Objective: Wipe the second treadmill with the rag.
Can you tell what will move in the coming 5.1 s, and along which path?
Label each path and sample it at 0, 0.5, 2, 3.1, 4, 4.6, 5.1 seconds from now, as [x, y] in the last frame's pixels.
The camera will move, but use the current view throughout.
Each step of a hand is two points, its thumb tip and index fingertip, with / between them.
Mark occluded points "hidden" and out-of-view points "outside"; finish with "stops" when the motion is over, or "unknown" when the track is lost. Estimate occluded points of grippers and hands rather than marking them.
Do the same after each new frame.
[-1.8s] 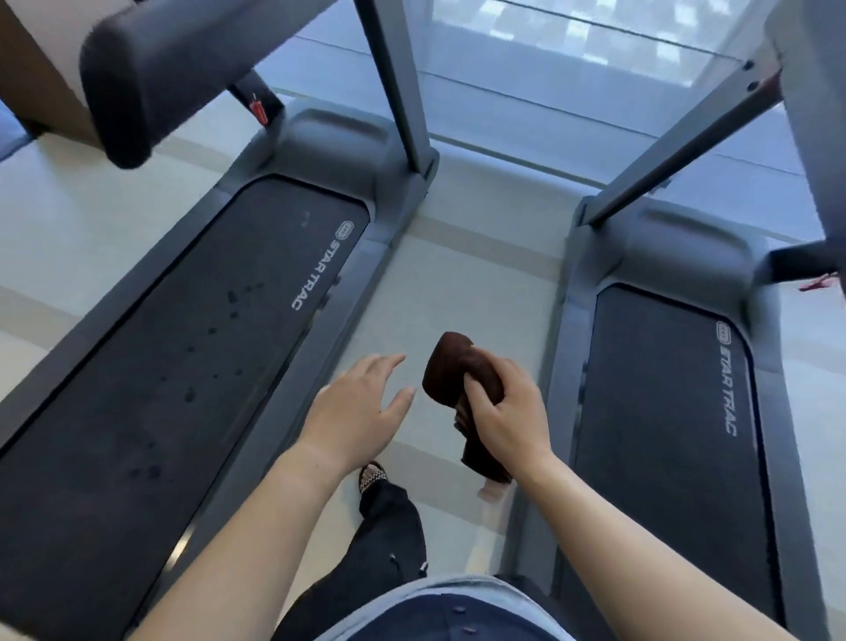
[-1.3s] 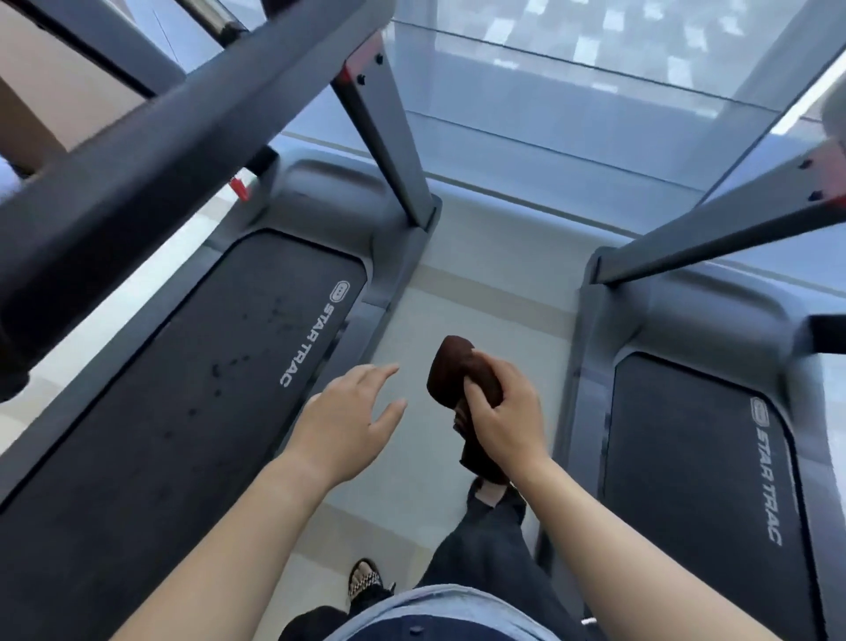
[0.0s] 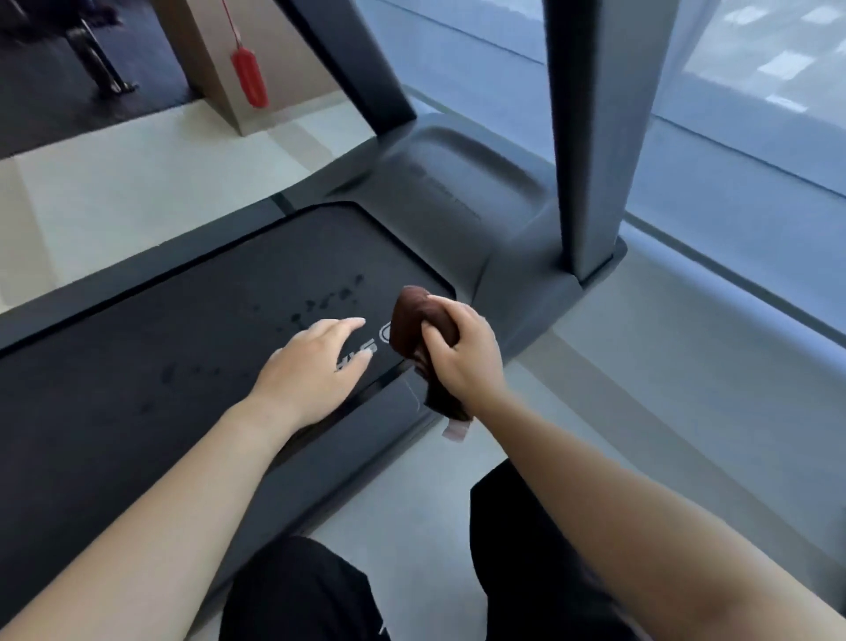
brown rag: [428, 344] [401, 329] [387, 303] [411, 304] [412, 300] [401, 285] [358, 238]
left hand: [367, 346]/[365, 315] [370, 353]/[363, 333] [349, 338]/[347, 320] [380, 319]/[375, 299] [378, 318]/[376, 300] [357, 302]/[352, 284] [346, 277]/[334, 258]
right hand: [430, 326]/[422, 301] [401, 315]/[394, 301] [374, 302]/[373, 277] [402, 315]/[398, 286] [401, 313]/[399, 282] [387, 294]/[384, 269] [345, 243]/[343, 220]

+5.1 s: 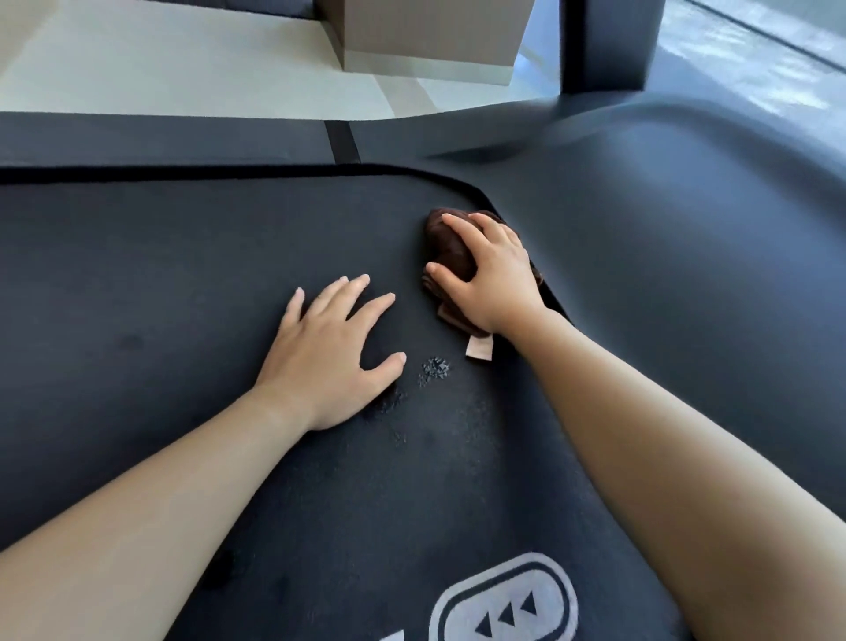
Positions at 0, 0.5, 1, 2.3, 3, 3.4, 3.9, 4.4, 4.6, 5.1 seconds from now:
brown rag: [463, 264] [449, 256] [415, 308] [361, 309] [348, 235] [281, 571] [289, 523] [218, 379] [259, 269] [282, 222]
left hand: [400, 352]/[391, 288] [402, 347]/[385, 282] [309, 331]/[306, 275] [259, 370]/[266, 315] [256, 368]/[265, 313] [222, 436]/[233, 369] [42, 608]/[92, 502] [93, 388]/[91, 325] [91, 383]/[99, 320] [99, 376]/[99, 317]
right hand: [431, 264]/[448, 213] [415, 245]/[424, 218] [371, 291]/[385, 249] [314, 293]/[330, 255] [314, 227]/[325, 195] [232, 617]/[263, 499] [229, 509]/[275, 429] [151, 369]/[186, 309] [207, 249]/[231, 212] [241, 209]/[255, 182]

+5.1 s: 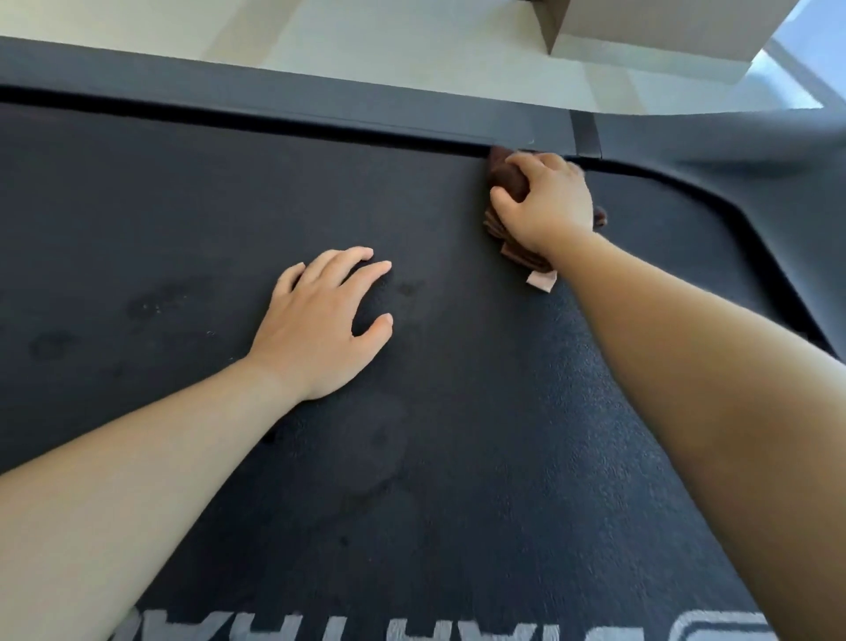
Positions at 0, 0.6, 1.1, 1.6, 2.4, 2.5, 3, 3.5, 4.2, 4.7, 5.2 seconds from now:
brown rag: [525, 206] [349, 527] [341, 477] [426, 226] [310, 444] [233, 504] [227, 481] [363, 185] [192, 416] [286, 177] [241, 289]
left hand: [387, 312]/[387, 262] [258, 392]/[279, 334] [246, 392]/[262, 329] [316, 276]/[316, 228] [201, 371]/[232, 316] [179, 379]/[217, 325] [139, 387]/[185, 340] [194, 298]/[207, 250] [99, 325]/[128, 274] [91, 325]/[129, 277] [106, 322]/[130, 275]
right hand: [498, 188]/[510, 164] [297, 532]/[328, 451] [293, 460]/[330, 391] [390, 195]/[412, 167] [259, 436]/[301, 376] [175, 500]/[227, 421] [179, 461]/[213, 396] [327, 158]/[344, 138] [131, 418]/[164, 358] [241, 153]/[257, 130] [191, 279]/[219, 239]

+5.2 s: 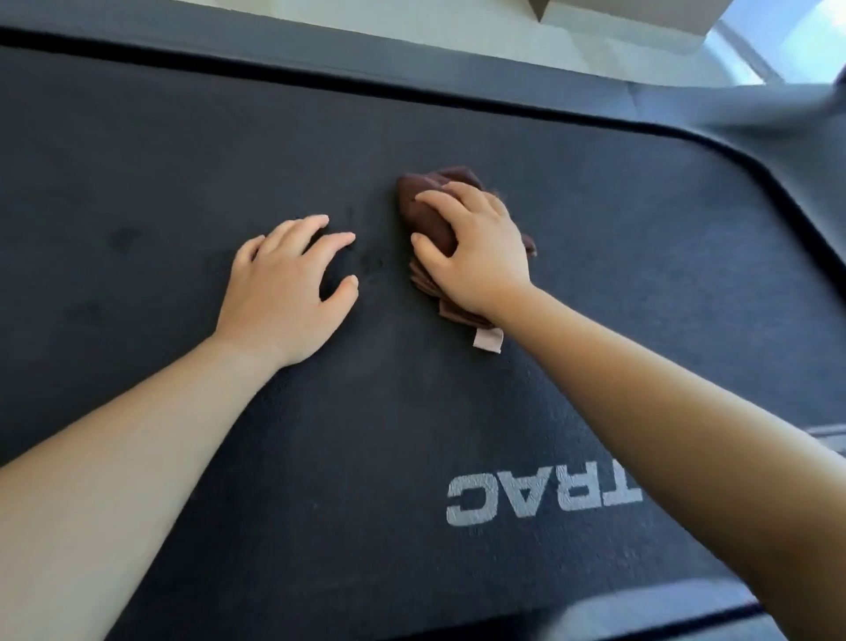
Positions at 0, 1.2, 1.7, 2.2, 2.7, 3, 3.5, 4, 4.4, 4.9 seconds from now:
brown rag: [452, 241] [496, 355] [351, 474] [331, 421] [374, 151] [372, 137] [304, 342] [296, 138] [301, 138] [287, 229]
left hand: [349, 274]/[349, 234] [362, 428]/[364, 365] [185, 430]/[201, 353] [220, 379]/[228, 307] [237, 267]/[234, 219] [236, 264]/[234, 218] [181, 295]/[202, 248] [178, 291]/[205, 245] [177, 290]/[203, 241] [178, 242]/[187, 189]
right hand: [416, 233]/[421, 198] [454, 340]/[458, 297] [301, 462]/[309, 402] [285, 390]/[308, 338] [336, 120]/[347, 101] [334, 114]/[350, 93] [243, 334]/[261, 286] [250, 106]/[264, 85] [254, 115]/[271, 89] [231, 199]/[248, 168]

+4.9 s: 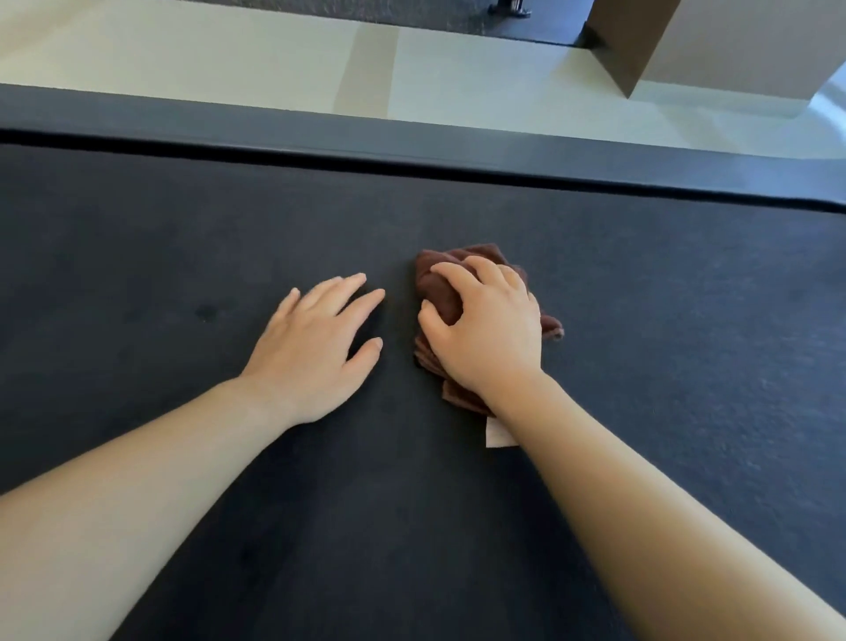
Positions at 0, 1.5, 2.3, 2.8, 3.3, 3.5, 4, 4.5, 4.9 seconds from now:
brown rag: [469, 321] [469, 613] [336, 533] [342, 300] [355, 218] [355, 289] [226, 419] [259, 255] [276, 201]
left hand: [379, 335]/[382, 284] [312, 550]/[313, 443] [234, 489]/[244, 401] [263, 332]/[268, 283] [261, 327]/[270, 281] [262, 331]/[269, 284] [192, 323]/[220, 278] [175, 263]/[193, 225] [175, 263]/[194, 224]
right hand: [425, 295]/[434, 264] [427, 607]/[436, 527] [265, 499]/[292, 431] [289, 276]/[308, 244] [309, 206]/[327, 185] [304, 280]/[320, 250] [169, 403]/[215, 350] [209, 232]/[237, 204] [231, 174]/[254, 157]

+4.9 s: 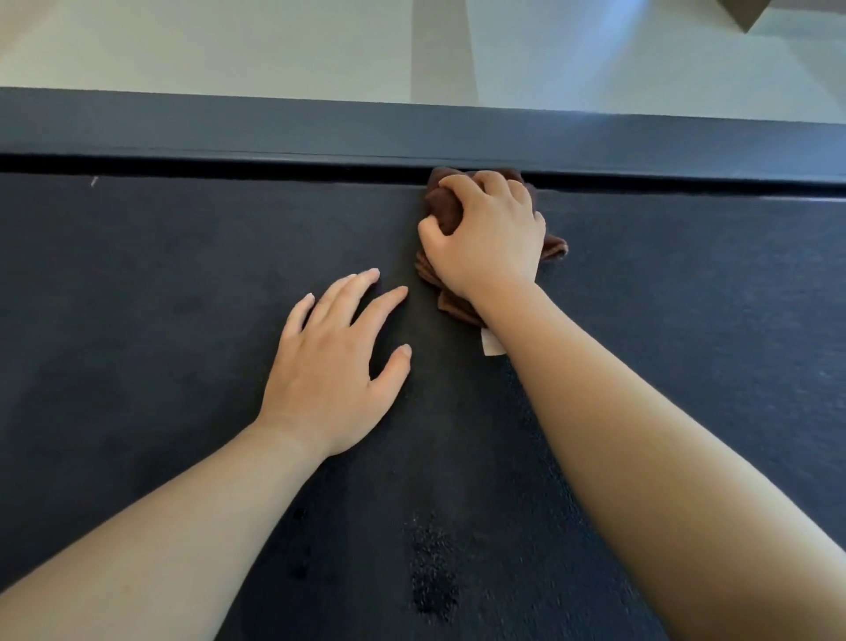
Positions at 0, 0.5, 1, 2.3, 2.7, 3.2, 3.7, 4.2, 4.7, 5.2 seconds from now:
brown rag: [476, 241] [491, 343] [380, 490] outside outside outside [236, 510] [297, 275] [303, 262] [149, 466]
left hand: [404, 344]/[404, 285] [402, 339]/[401, 286] [288, 391]/[298, 324] [328, 627]/[306, 517] outside/[246, 575] outside/[195, 549] [111, 494]/[134, 405] [218, 293]/[222, 239] [216, 287]/[223, 239] [35, 403]/[69, 338]
right hand: [429, 213]/[442, 184] [438, 325]/[455, 281] [307, 474]/[327, 404] outside outside/[327, 611] outside [162, 487]/[205, 416] [236, 249]/[268, 212] [242, 243]/[271, 204] [65, 453]/[106, 385]

